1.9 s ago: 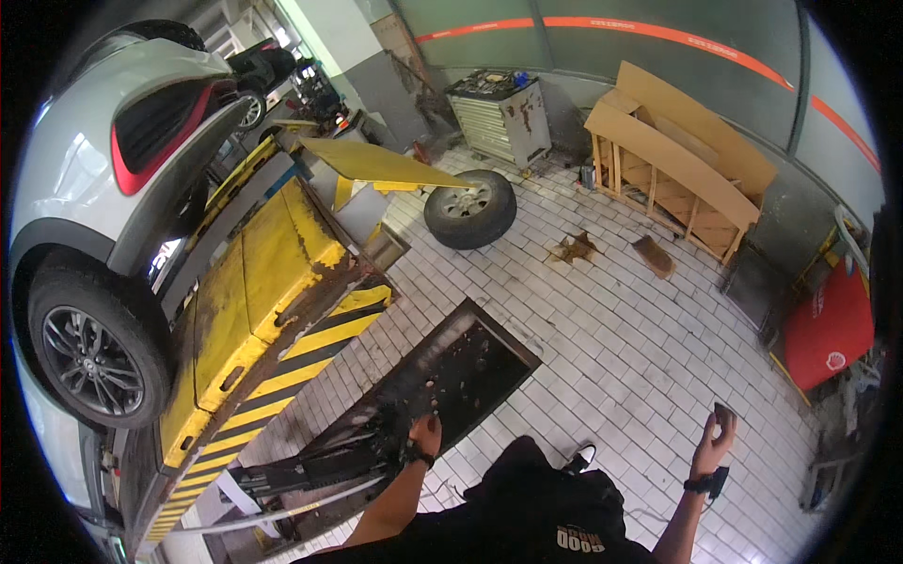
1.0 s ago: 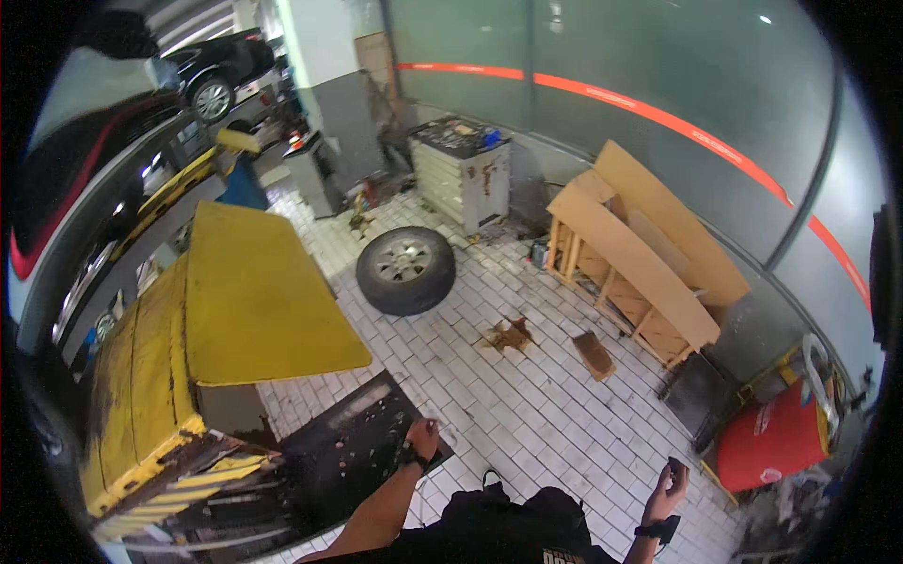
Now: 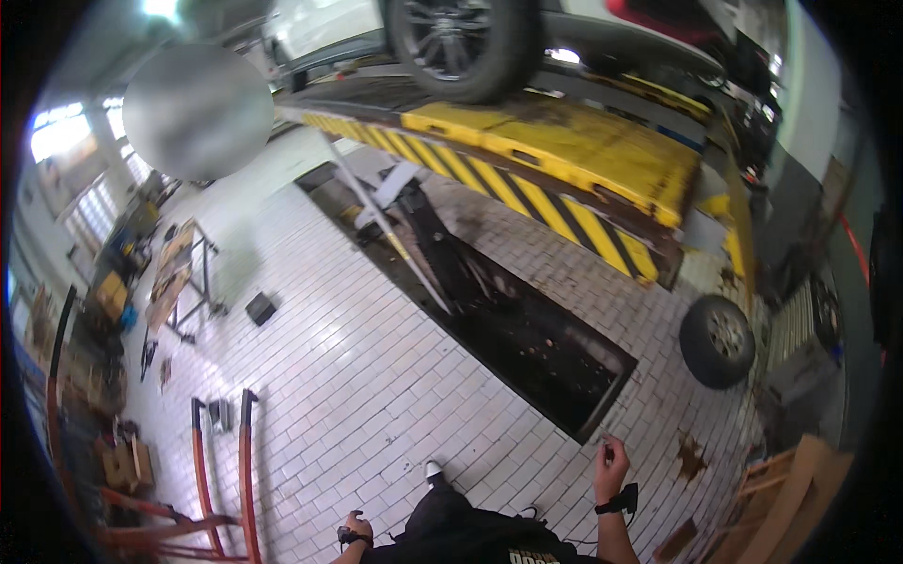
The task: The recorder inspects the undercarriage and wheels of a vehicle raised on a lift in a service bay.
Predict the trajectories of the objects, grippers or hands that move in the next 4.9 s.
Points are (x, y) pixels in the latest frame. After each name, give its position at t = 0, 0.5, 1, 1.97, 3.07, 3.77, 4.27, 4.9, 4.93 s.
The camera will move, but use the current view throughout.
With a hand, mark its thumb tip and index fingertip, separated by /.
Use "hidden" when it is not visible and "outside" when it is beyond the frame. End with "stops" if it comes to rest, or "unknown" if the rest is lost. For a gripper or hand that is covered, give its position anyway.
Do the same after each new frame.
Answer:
left hand: (363, 524)/(360, 518) (291, 499)/(289, 493) (285, 470)/(282, 470) (257, 342)/(256, 341) (306, 25)/(306, 18) (392, 104)/(392, 103) (386, 104)/(387, 103) stops
right hand: (604, 448)/(605, 439) (518, 420)/(519, 411) (471, 399)/(475, 394) (415, 328)/(417, 324) (388, 8)/(387, 1) (447, 93)/(447, 87) (399, 84)/(402, 82) (367, 112)/(372, 110) (365, 113)/(370, 111)

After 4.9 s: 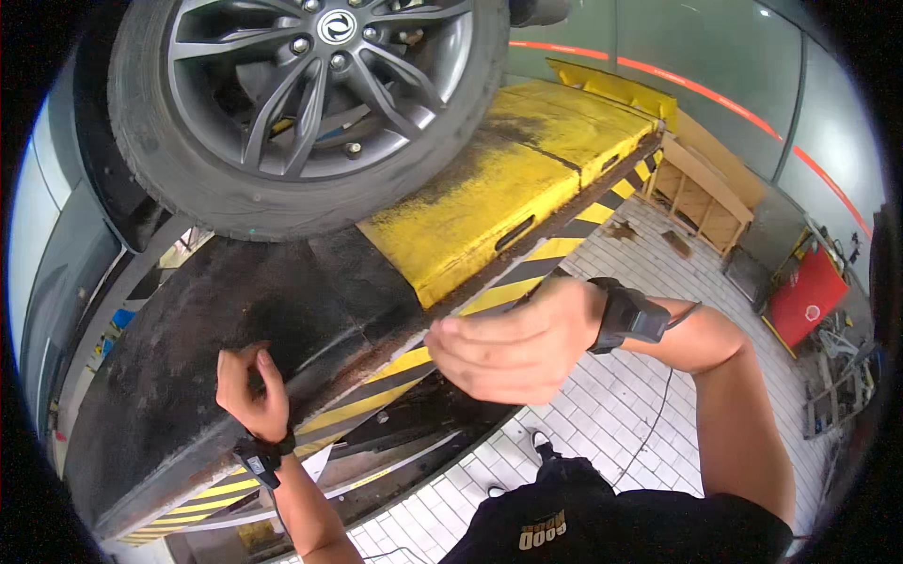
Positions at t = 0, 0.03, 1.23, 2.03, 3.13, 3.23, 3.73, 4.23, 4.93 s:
left hand: (257, 354)/(261, 349) (256, 355)/(260, 350) (253, 397)/(254, 388) (298, 326)/(294, 322) (303, 326)/(294, 318) (303, 326)/(294, 317) (303, 325)/(293, 315) (294, 329)/(288, 324) (280, 328)/(278, 324)
right hand: (479, 357)/(459, 346) (484, 365)/(463, 354) (578, 316)/(585, 305) (363, 72)/(357, 52) (309, 73)/(304, 49) (309, 72)/(307, 49) (306, 71)/(303, 48) (438, 143)/(445, 133) (519, 173)/(521, 173)

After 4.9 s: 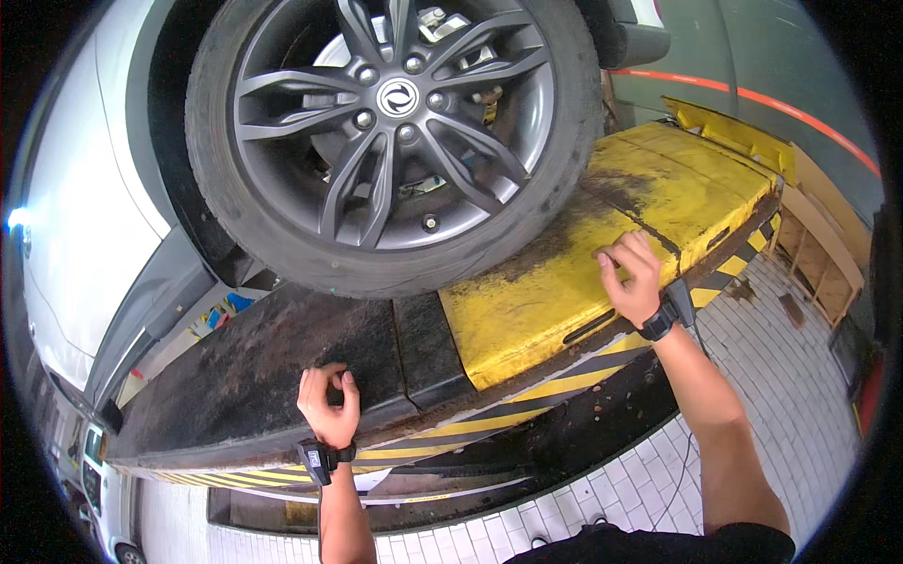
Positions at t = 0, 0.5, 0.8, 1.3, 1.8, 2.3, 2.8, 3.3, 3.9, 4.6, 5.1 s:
left hand: (345, 375)/(343, 371) (342, 377)/(341, 371) (339, 373)/(337, 371) (346, 380)/(346, 376) (349, 384)/(349, 378) (349, 382)/(348, 377) (347, 380)/(346, 376) (343, 373)/(344, 372) (404, 491)/(394, 489) outside outside
right hand: (603, 258)/(605, 257) (601, 260)/(604, 259) (594, 260)/(601, 258) (439, 164)/(432, 135) (425, 170)/(415, 136) (418, 172)/(418, 141) (426, 178)/(425, 144) (615, 356)/(628, 352) (632, 440)/(630, 422) outside outside

